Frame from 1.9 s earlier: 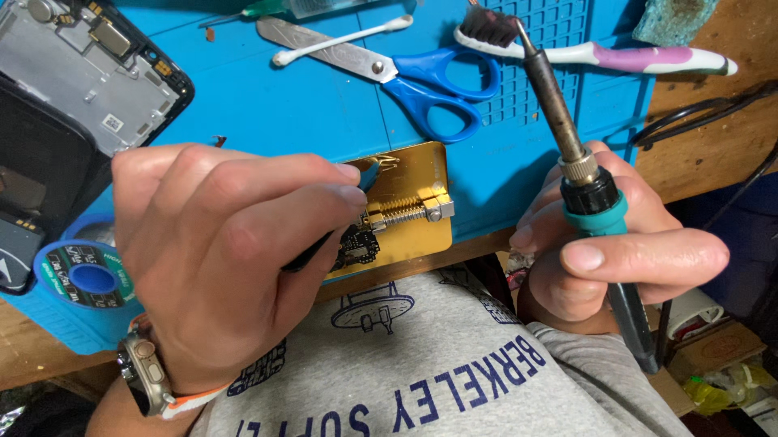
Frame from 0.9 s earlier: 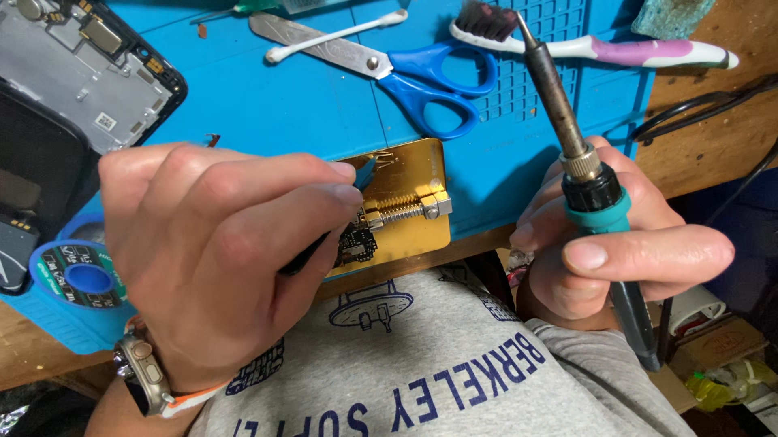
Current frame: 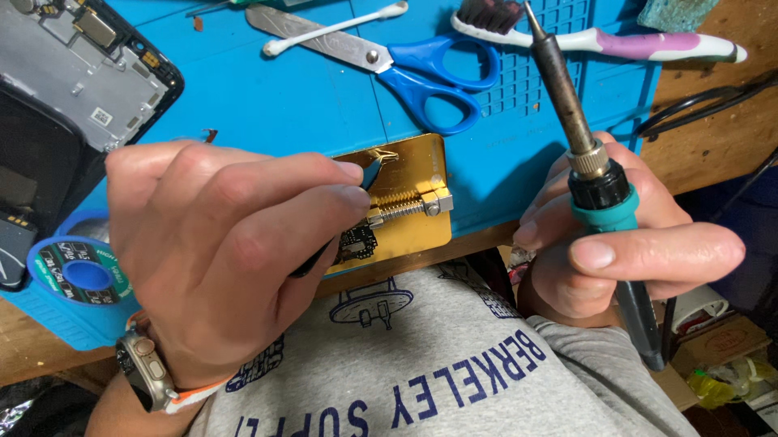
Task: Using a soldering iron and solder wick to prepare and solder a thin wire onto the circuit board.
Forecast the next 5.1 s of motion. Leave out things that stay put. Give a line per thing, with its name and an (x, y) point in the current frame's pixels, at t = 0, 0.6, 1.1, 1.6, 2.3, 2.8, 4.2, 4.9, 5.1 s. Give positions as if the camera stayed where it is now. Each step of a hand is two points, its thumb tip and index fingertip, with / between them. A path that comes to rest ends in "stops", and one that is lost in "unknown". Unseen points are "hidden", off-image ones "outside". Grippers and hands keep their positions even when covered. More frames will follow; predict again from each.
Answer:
soldering iron with teal collar: (602, 195) (612, 189) (602, 177) (591, 166) (593, 170) (601, 176) (636, 172) stops
black tweezers: (338, 228) (280, 223) (49, 250) (16, 255) (42, 240) outside (323, 294) (358, 246) (360, 246)
left hand: (345, 206)/(359, 198) (292, 228)/(282, 218) outside outside outside outside (325, 297)/(349, 268) (400, 267)/(389, 234) (403, 267)/(395, 234)
right hand: (575, 264)/(567, 242) (602, 262)/(602, 251) (595, 269)/(583, 235) (584, 250)/(574, 222) (584, 255)/(576, 225) (596, 267)/(592, 235) (589, 236)/(585, 206) (592, 267)/(618, 227) (588, 269)/(617, 229)

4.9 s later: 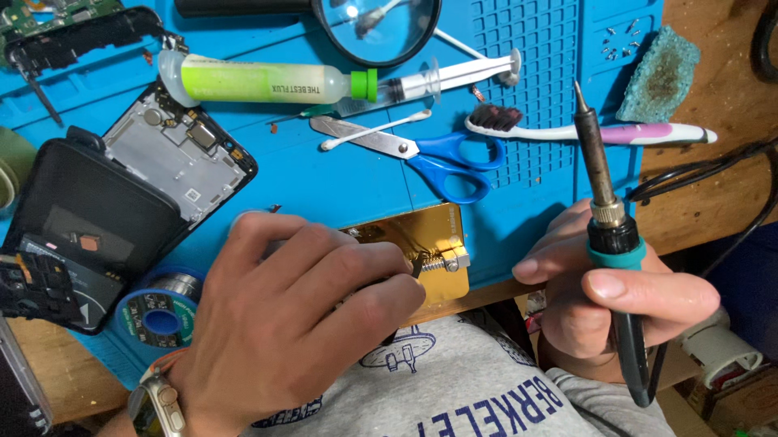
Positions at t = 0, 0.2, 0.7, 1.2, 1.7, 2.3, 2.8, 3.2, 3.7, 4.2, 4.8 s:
soldering iron with teal collar: (614, 239) (613, 240) (613, 241) (612, 241) (613, 242) (616, 249) (612, 247) (609, 248) (519, 236) (478, 235) (523, 247)
black tweezers: (391, 291) (393, 291) (391, 299) (389, 307) (388, 309) hidden hidden hidden hidden (337, 311) (305, 326)
left hand: (425, 309)/(419, 282) (428, 310)/(423, 282) (423, 294)/(417, 272) (418, 295)/(415, 269) (416, 295)/(413, 270) (431, 300)/(415, 276) (424, 297)/(409, 276) (415, 293)/(404, 270) (410, 287)/(404, 278) (370, 313)/(367, 278) (336, 332)/(330, 291)
right hand: (586, 311)/(604, 279) (583, 313)/(603, 280) (581, 308)/(605, 286) (583, 309)/(605, 284) (583, 311)/(609, 287) (624, 327)/(625, 289) (611, 321)/(625, 281) (611, 323)/(617, 287) (485, 316)/(494, 301) (441, 252)/(467, 279) (481, 237)/(495, 294)

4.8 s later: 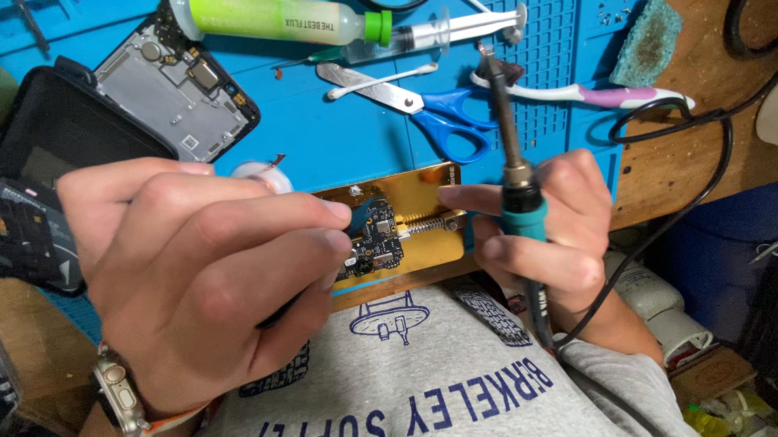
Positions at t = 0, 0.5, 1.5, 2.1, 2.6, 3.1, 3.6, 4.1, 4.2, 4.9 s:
soldering iron with teal collar: (523, 204) (529, 190) (635, 207) (636, 204) (638, 199) (638, 198) (639, 195) (644, 193) (646, 190) (644, 179)
black tweezers: (316, 273) (325, 265) (410, 231) (431, 217) (426, 216) (428, 218) (425, 216) (397, 219) (376, 220) (277, 152)
left hand: (347, 280)/(342, 238) (352, 277)/(350, 234) (413, 215)/(433, 206) (416, 164)/(445, 180) (430, 158)/(449, 183) (417, 152)/(451, 186) (420, 152)/(448, 185) (426, 191)/(417, 196) (412, 200)/(399, 212) (276, 165)/(257, 129)
right hand: (483, 195)/(496, 251) (464, 190)/(493, 239) (542, 233)/(594, 239) (548, 231)/(616, 245) (546, 233)/(607, 235) (546, 232)/(612, 237) (547, 241)/(617, 234) (554, 231)/(625, 239) (558, 235)/(623, 235) (572, 241)/(620, 228)

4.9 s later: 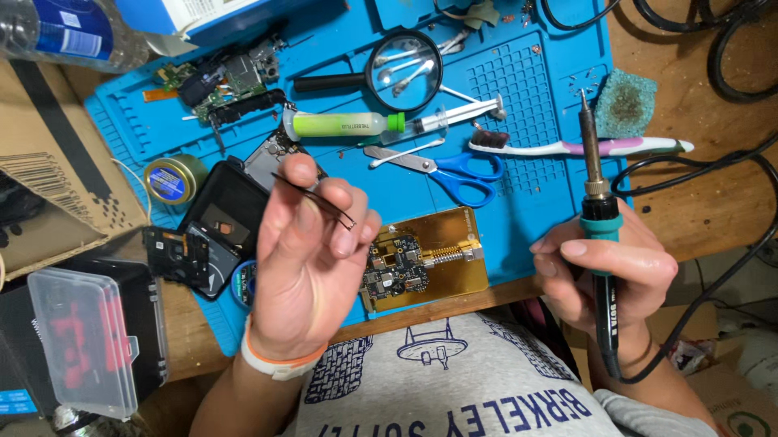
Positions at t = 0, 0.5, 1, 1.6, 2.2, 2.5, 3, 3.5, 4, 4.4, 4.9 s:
black tweezers: (314, 198) (315, 193) (310, 195) (352, 234) (391, 232) (392, 234) (387, 231) (392, 232) (347, 229) (283, 197) (289, 197)
left hand: (312, 204)/(305, 188) (310, 201)/(308, 184) (307, 203)/(300, 184) (378, 224)/(362, 223) (380, 211)/(399, 213) (370, 209)/(401, 214) (395, 210)/(396, 213) (392, 206)/(397, 214) (376, 218)/(354, 228) (281, 206)/(273, 186) (283, 203)/(282, 184)
right hand: (551, 266)/(587, 253) (547, 260)/(578, 249) (547, 259)/(579, 248) (544, 260)/(576, 248) (540, 266)/(574, 253) (541, 265)/(575, 251) (541, 264)/(578, 251) (543, 266)/(584, 253) (540, 258)/(579, 248) (542, 255)/(569, 242) (544, 252)/(570, 242)

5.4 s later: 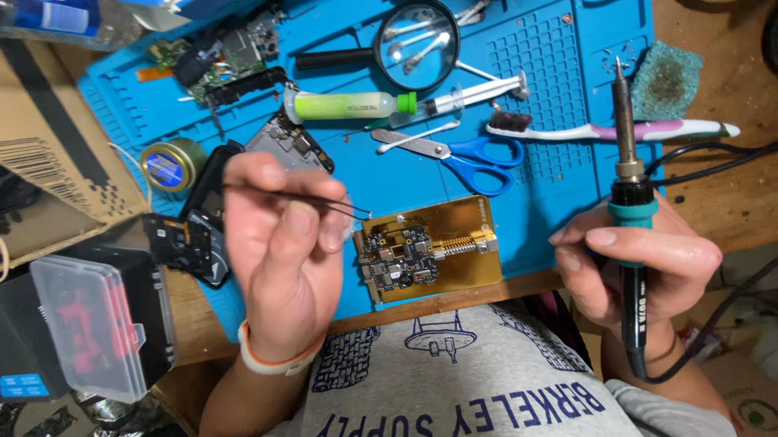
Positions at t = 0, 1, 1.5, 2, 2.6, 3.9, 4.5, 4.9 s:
soldering iron with teal collar: (632, 199) (647, 201) (637, 196) (636, 202) (639, 209) (662, 214) (635, 192) (632, 191)
black tweezers: (298, 198) (363, 310) (376, 293) (379, 254) (404, 223) (403, 225) (277, 182) (288, 191)
left hand: (301, 213)/(276, 190) (382, 295)/(366, 296) (400, 282)/(387, 275) (396, 225)/(398, 240) (414, 202)/(412, 199) (413, 202)/(415, 206) (274, 196)/(266, 174) (279, 199)/(279, 182)
right hand: (572, 249)/(615, 239) (576, 256)/(611, 235) (574, 244)/(617, 234) (569, 255)/(613, 240) (566, 260)/(605, 238) (593, 283)/(580, 249) (569, 248)/(615, 232) (571, 248)/(616, 231)

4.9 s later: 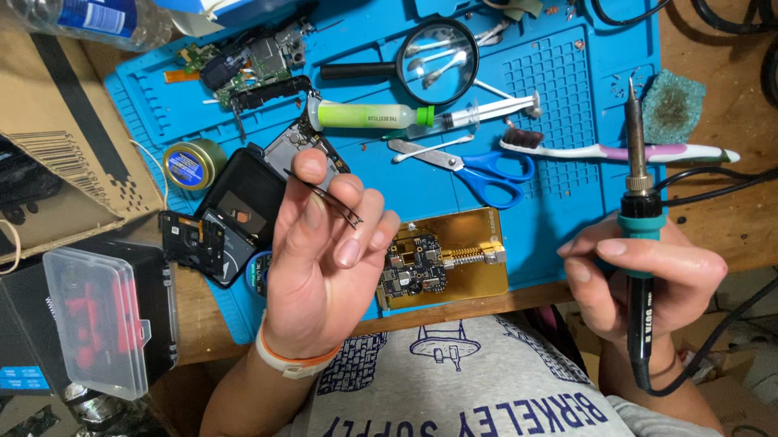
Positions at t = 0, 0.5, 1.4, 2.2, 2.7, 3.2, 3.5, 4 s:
black tweezers: (325, 195) (312, 220) (376, 316) (390, 320) (368, 325) (317, 275) (327, 239) (335, 244)
left hand: (317, 202)/(316, 186) (329, 230)/(296, 214) (404, 305)/(385, 300) (410, 315)/(399, 303) (385, 314)/(383, 308) (339, 278)/(307, 266) (322, 245)/(318, 227) (337, 253)/(317, 235)
right hand: (581, 262)/(624, 248) (580, 263)/(622, 249) (581, 253)/(627, 247) (570, 252)/(617, 248) (569, 251)/(614, 248) (575, 254)/(625, 242) stops

